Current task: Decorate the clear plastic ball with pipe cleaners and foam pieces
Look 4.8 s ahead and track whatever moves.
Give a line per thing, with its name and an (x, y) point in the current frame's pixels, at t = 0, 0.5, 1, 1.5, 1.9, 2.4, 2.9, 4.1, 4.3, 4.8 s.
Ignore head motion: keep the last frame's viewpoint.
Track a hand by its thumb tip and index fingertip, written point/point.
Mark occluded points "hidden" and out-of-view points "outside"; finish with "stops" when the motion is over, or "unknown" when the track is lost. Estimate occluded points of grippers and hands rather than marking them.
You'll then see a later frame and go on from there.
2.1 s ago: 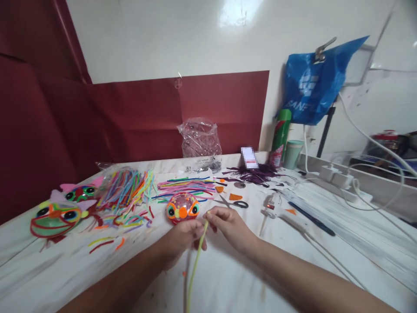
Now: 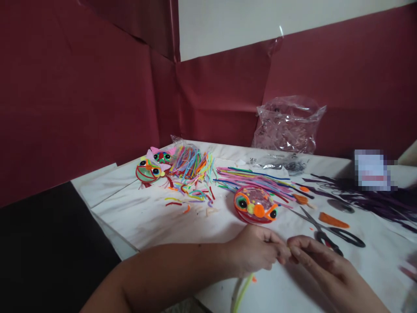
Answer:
yellow pipe cleaner: (249, 278) (245, 277) (256, 268) (253, 273) (257, 271) (247, 272) (251, 273) (257, 273) (249, 271) (249, 270)
left hand: (288, 254)/(287, 256) (282, 254)/(285, 256) (290, 244)/(283, 250) (290, 246)/(280, 249) (294, 246)/(283, 249) (290, 254)/(282, 256) (287, 255)/(285, 257) (295, 244)/(287, 250) (287, 254)/(284, 257) (282, 251)/(281, 253)
right hand: (293, 250)/(292, 258) (291, 257)/(288, 260) (293, 241)/(292, 249) (294, 246)/(292, 254) (295, 241)/(294, 247) (300, 256)/(294, 265) (301, 253)/(298, 263) (297, 240)/(296, 248) (297, 247)/(297, 257) (296, 250)/(293, 257)

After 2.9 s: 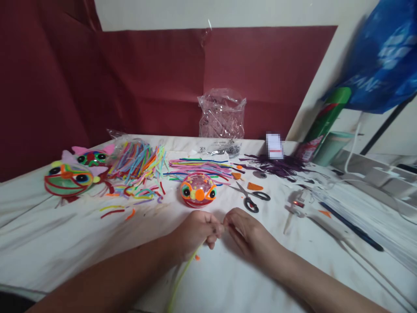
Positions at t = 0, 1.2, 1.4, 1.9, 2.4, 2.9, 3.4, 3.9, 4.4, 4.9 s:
yellow pipe cleaner: (191, 260) (194, 259) (189, 259) (190, 258) (190, 256) (189, 264) (184, 266) (188, 264) (178, 249) (203, 204)
left hand: (220, 230)/(219, 232) (223, 219)/(219, 226) (220, 229)/(218, 233) (217, 228)/(217, 230) (220, 227)/(217, 231) (219, 223)/(217, 229) (219, 230)/(217, 236) (220, 219)/(218, 224) (218, 217)/(212, 221) (204, 205)/(206, 211)
right hand: (229, 224)/(227, 234) (223, 216)/(225, 222) (226, 221)/(226, 229) (225, 223)/(224, 230) (225, 220)/(227, 228) (223, 222)/(222, 223) (229, 226)/(227, 234) (222, 219)/(222, 221) (219, 212)/(220, 219) (215, 207)/(212, 212)

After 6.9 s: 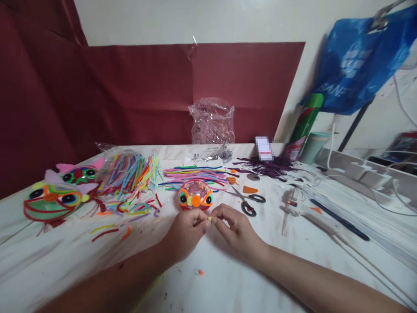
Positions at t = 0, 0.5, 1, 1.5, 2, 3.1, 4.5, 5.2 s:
yellow pipe cleaner: (209, 219) (209, 216) (210, 226) (208, 219) (209, 219) (204, 230) (212, 215) (210, 218)
left hand: (209, 221)/(205, 230) (208, 220)/(207, 227) (206, 228)/(205, 237) (210, 222)/(207, 229) (208, 224)/(206, 231) (200, 230)/(203, 236) (209, 218)/(208, 225) (207, 224)/(206, 231)
right hand: (214, 218)/(213, 226) (213, 220)/(211, 222) (216, 226)/(214, 233) (212, 218)/(213, 222) (216, 220)/(212, 226) (216, 228)/(214, 237) (212, 218)/(213, 220) (213, 222)/(211, 226)

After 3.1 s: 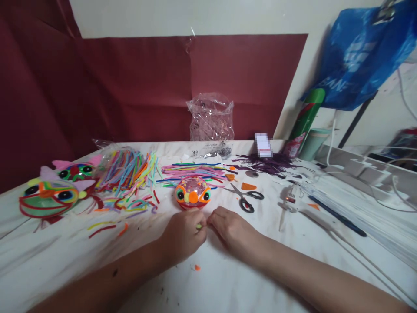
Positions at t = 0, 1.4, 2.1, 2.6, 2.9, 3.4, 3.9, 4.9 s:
yellow pipe cleaner: (201, 226) (208, 211) (207, 214) (208, 225) (207, 219) stops
left hand: (197, 227)/(200, 232) (205, 214)/(205, 221) (204, 220)/(202, 227) (202, 227)/(200, 234) (203, 223)/(201, 229) stops
right hand: (213, 225)/(210, 233) (208, 214)/(209, 216) (210, 218)/(208, 222) (213, 223)/(212, 232) (209, 219)/(208, 225) (210, 216)/(212, 223) (207, 219)/(208, 222) (208, 217)/(207, 224)

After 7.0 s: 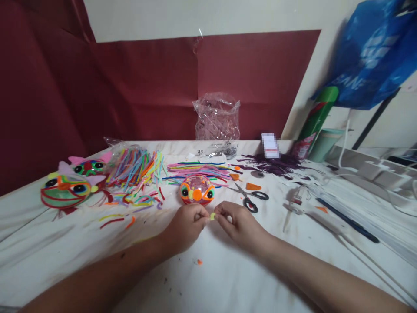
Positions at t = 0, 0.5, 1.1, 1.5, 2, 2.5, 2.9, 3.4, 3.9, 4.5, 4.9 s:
yellow pipe cleaner: (212, 217) (210, 224) (211, 211) (211, 217) (211, 211) (212, 219) (211, 214) (212, 214) (210, 212) (214, 228) (211, 214)
left hand: (208, 219)/(207, 225) (207, 222)/(208, 230) (206, 215)/(207, 218) (205, 218)/(207, 223) (208, 212)/(207, 216) (205, 218)/(206, 225) (207, 218)/(207, 223) (207, 218)/(206, 225) (208, 217)/(206, 222) (207, 225)/(208, 234) (208, 217)/(206, 223)
right hand: (217, 217)/(215, 221) (218, 223)/(216, 230) (212, 211)/(212, 218) (217, 219)/(215, 226) (212, 214)/(211, 216) (218, 218)/(216, 226) (211, 215)/(214, 220) (214, 214)/(218, 224) (210, 215)/(214, 220) (220, 227)/(218, 233) (211, 214)/(216, 221)

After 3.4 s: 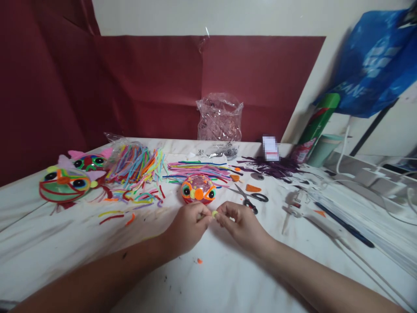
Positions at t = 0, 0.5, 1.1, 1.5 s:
yellow pipe cleaner: (214, 214) (212, 211) (215, 227) (213, 213)
left hand: (209, 217)/(208, 224) (210, 216)/(207, 221) (209, 225)/(210, 233) (210, 216)/(208, 222)
right hand: (216, 214)/(219, 223) (213, 214)/(215, 219) (221, 226)/(219, 232) (214, 213)/(218, 221)

